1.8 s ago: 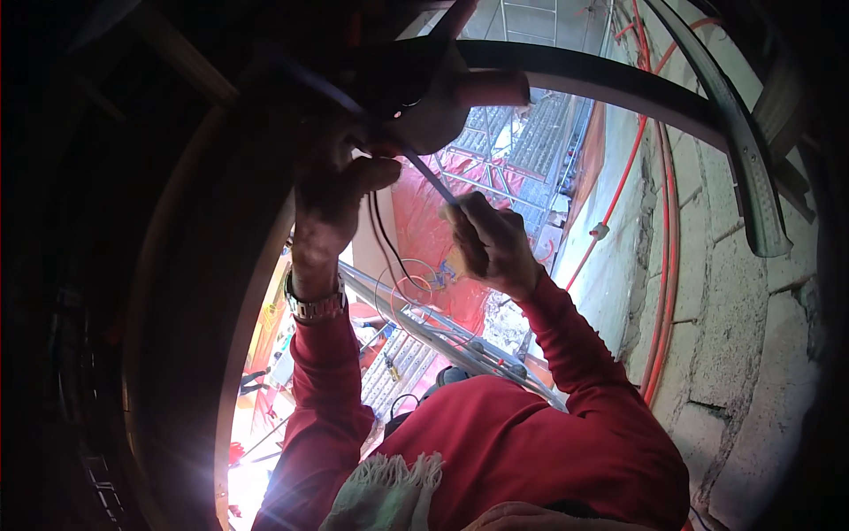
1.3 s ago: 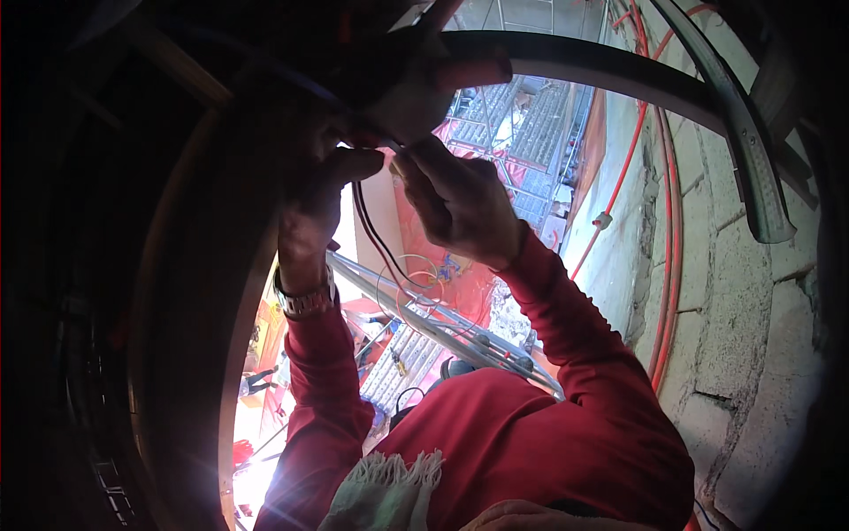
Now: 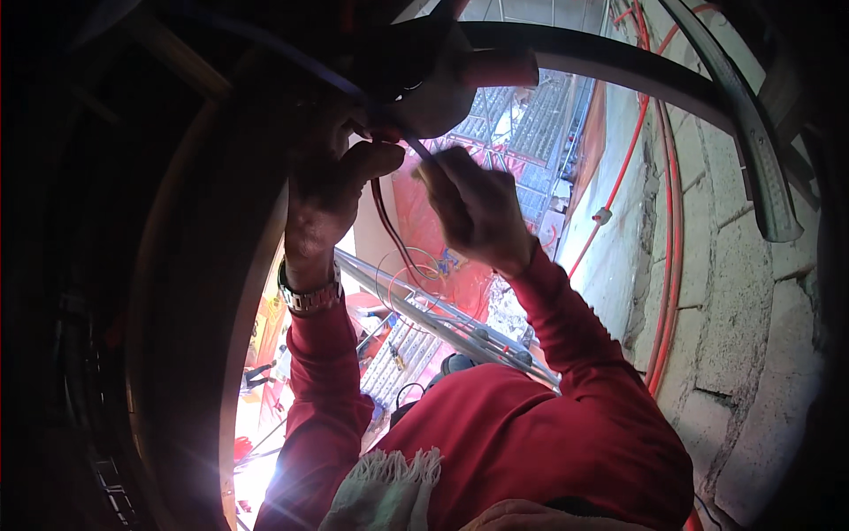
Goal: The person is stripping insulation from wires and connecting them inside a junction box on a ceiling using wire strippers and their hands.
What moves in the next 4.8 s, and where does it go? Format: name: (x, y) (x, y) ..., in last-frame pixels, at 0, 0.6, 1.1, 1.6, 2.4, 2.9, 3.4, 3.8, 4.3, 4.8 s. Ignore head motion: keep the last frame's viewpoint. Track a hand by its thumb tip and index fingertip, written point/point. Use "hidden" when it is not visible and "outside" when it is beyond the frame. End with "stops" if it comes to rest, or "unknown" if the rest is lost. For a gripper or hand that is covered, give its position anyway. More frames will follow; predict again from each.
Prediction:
hacksaw blade: (332, 78) (384, 112) (305, 74) (330, 98) (378, 111) (333, 72) (355, 97) (360, 99) (320, 68) (360, 96)
left hand: (393, 158)/(381, 114) (390, 152)/(384, 119) (383, 155)/(374, 116) (379, 155)/(371, 117) (392, 154)/(380, 115) (385, 156)/(373, 118) (393, 158)/(386, 129) (395, 164)/(390, 156) (388, 157)/(375, 123) (394, 151)/(384, 125)
right hand: (423, 184)/(425, 168) (447, 205)/(446, 199) (416, 184)/(413, 162) (429, 193)/(429, 172) (447, 194)/(441, 188) (418, 174)/(417, 156) (435, 185)/(426, 179) (435, 189)/(426, 178) (412, 176)/(408, 156) (435, 196)/(433, 179)

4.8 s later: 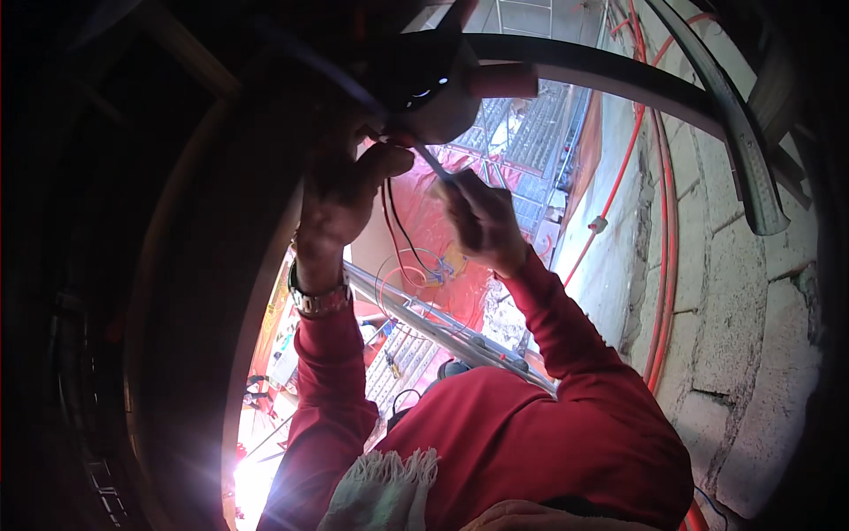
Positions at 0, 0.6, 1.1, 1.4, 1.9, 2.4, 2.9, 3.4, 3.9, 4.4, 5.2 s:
hacksaw blade: (369, 102) (349, 83) (432, 129) (402, 87) (449, 131) (451, 130) (451, 154) (457, 139) (460, 149) (448, 135) (372, 113)
red and black wires: (395, 228) (394, 224) (405, 226) (404, 229) (399, 240) (397, 236) (401, 243) (391, 182) hidden hidden (397, 269)
left hand: (403, 155)/(394, 130) (408, 159)/(398, 142) (416, 161)/(407, 140) (416, 142)/(394, 108) (420, 142)/(409, 102) (423, 137)/(415, 101) (423, 139)/(416, 112) (413, 171)/(338, 108) (421, 139)/(387, 102) (420, 135)/(399, 124) (388, 138)/(387, 130)
right hand: (439, 200)/(438, 184) (425, 180)/(423, 169) (453, 198)/(447, 196) (423, 156)/(417, 144) (439, 171)/(436, 166) (437, 185)/(436, 175) (442, 181)/(442, 195) (455, 185)/(458, 198) (464, 193)/(460, 190) (469, 189)/(460, 178) (457, 205)/(460, 184)

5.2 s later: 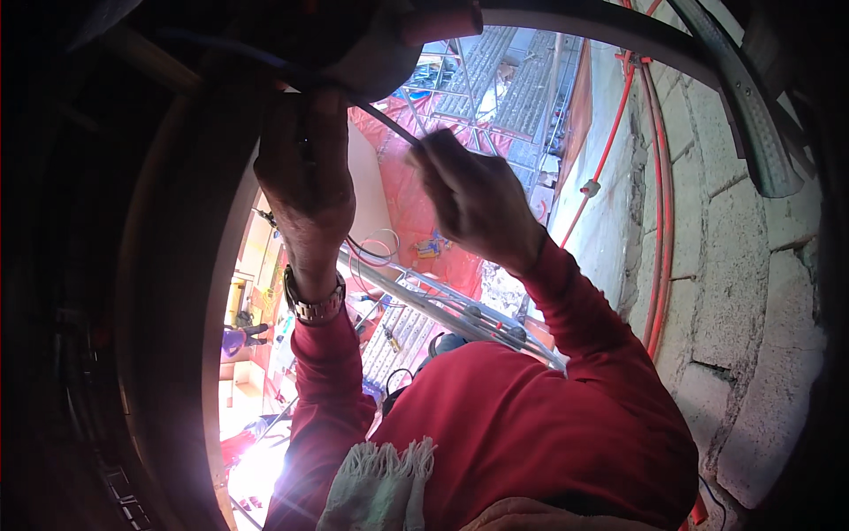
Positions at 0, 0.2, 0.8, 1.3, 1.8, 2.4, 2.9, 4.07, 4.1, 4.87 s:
hacksaw blade: (318, 82) (297, 68) (282, 66) (277, 64) (286, 65) (322, 84) (279, 79) (341, 103) (329, 99) (271, 88)
red and black wires: (353, 244) (360, 240) (365, 236) (390, 232) (385, 223) (388, 219) (377, 224) (375, 217) (378, 217) (368, 215)
left hand: (333, 106)/(332, 97) (328, 115)/(331, 85) (333, 107)/(330, 94) (331, 101)/(332, 93) (330, 96)/(334, 112) (323, 96)/(340, 130) (317, 99)/(338, 115) (305, 99)/(332, 121) (309, 98)/(336, 119) (306, 94)/(322, 138)
right hand: (419, 170)/(419, 147) (413, 156)/(417, 140) (407, 158)/(415, 143) (394, 149)/(402, 128) (404, 160)/(414, 148) (416, 163)/(429, 152) (418, 166)/(422, 147) (440, 191)/(448, 178) (427, 175)/(435, 162) (392, 156)/(397, 133)

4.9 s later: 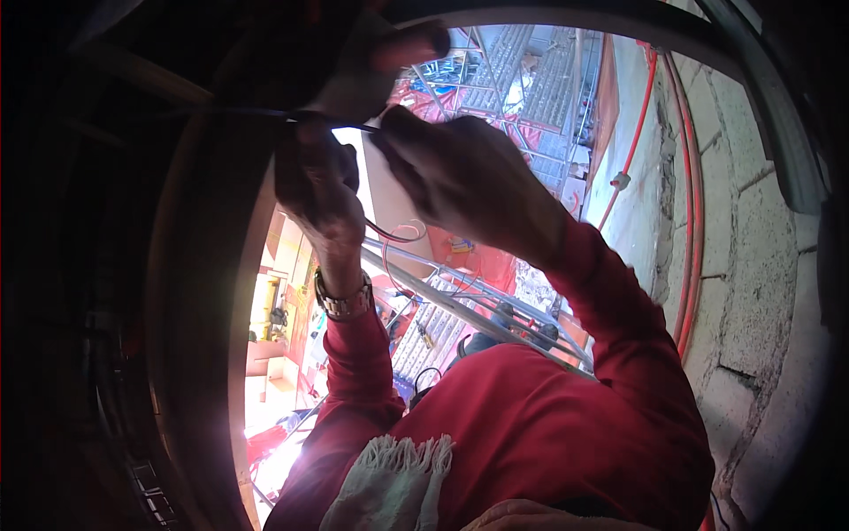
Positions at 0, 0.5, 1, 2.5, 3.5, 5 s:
hacksaw blade: (272, 114) (326, 129) (306, 115) (297, 99) (350, 114) (320, 126)
red and black wires: (379, 231) (369, 238) (375, 238) (377, 245) (361, 261) (376, 238)
left hand: (307, 117)/(330, 157) (295, 124)/(330, 148) (299, 120)/(331, 141) (300, 118)/(336, 131) (311, 130)/(308, 110) (300, 143)/(287, 115)
right hand: (400, 171)/(403, 148) (435, 197)/(446, 185) (405, 171)/(406, 152) (415, 163)/(419, 157) (416, 155)/(401, 138) (369, 171)/(352, 144)

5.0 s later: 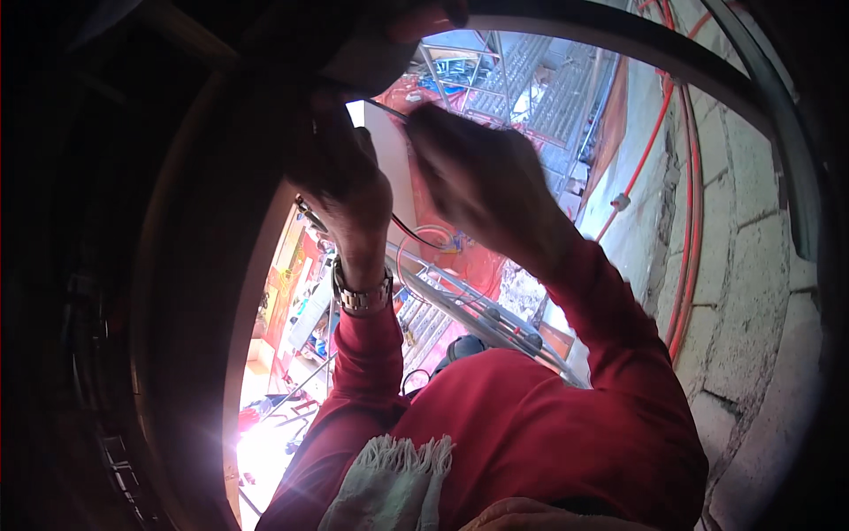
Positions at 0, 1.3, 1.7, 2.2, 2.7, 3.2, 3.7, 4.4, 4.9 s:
hacksaw blade: (369, 102) (361, 99) (369, 95) (364, 99) (341, 92) (374, 109) (350, 92) (345, 89) (377, 102)
red and black wires: (405, 230) (403, 233) (397, 230) (407, 241) (403, 227) (399, 217) (404, 214) (338, 105) (345, 111)
left hand: (335, 118)/(330, 85) (344, 138)/(334, 102) (347, 138)/(320, 93) (330, 117)/(322, 96) (333, 129)/(337, 109) (346, 140)/(349, 115) (355, 125)/(355, 120) (359, 138)/(359, 123) (364, 148)/(366, 130)
right hand: (412, 159)/(403, 127) (447, 145)/(445, 130) (459, 155)/(457, 141) (438, 165)/(443, 144) (403, 149)/(402, 128) (451, 170)/(450, 149) (422, 152)/(416, 125) (412, 145)/(400, 121) (449, 162)/(444, 141)

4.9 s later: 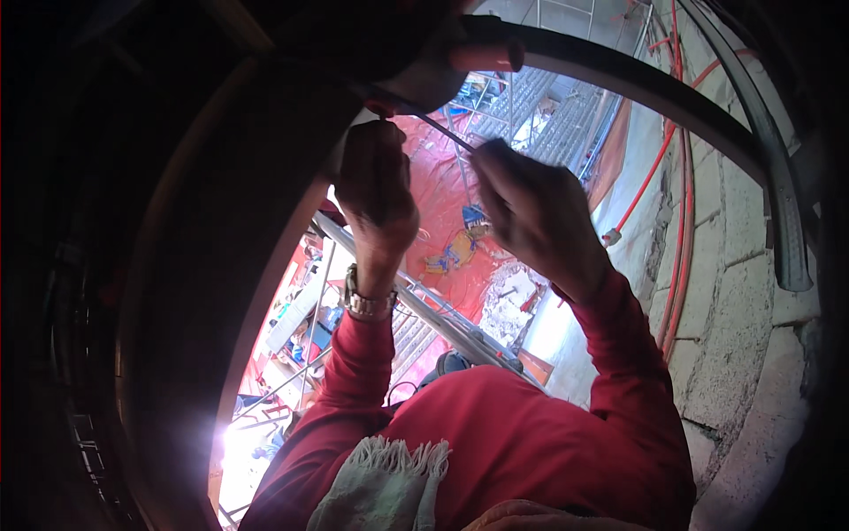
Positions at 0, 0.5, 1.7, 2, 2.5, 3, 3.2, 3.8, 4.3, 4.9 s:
hacksaw blade: (422, 115) (437, 113) (413, 114) (408, 104) (442, 117) (421, 110) (433, 117) (402, 99) (454, 123) (447, 91)
red and black wires: (383, 118) (392, 114) (387, 122) (385, 116) (396, 117) (390, 118) (392, 119) (385, 118) (395, 116) (412, 105)
left hand: (395, 157)/(402, 140) (402, 150)/(409, 135) (396, 149)/(405, 144) (399, 140)/(408, 139) (409, 147)/(416, 143) (397, 153)/(408, 141) (405, 159)/(409, 153) (404, 161)/(407, 150) (414, 162)/(412, 139) (428, 147)/(425, 137)
right hand: (481, 183)/(481, 163) (483, 169)/(479, 153) (470, 160)/(472, 155) (462, 158)/(467, 148) (492, 177)/(492, 169) (469, 160)/(468, 150) (483, 179)/(487, 170) (455, 153)/(454, 144) (515, 193)/(518, 191) (459, 137)/(451, 137)

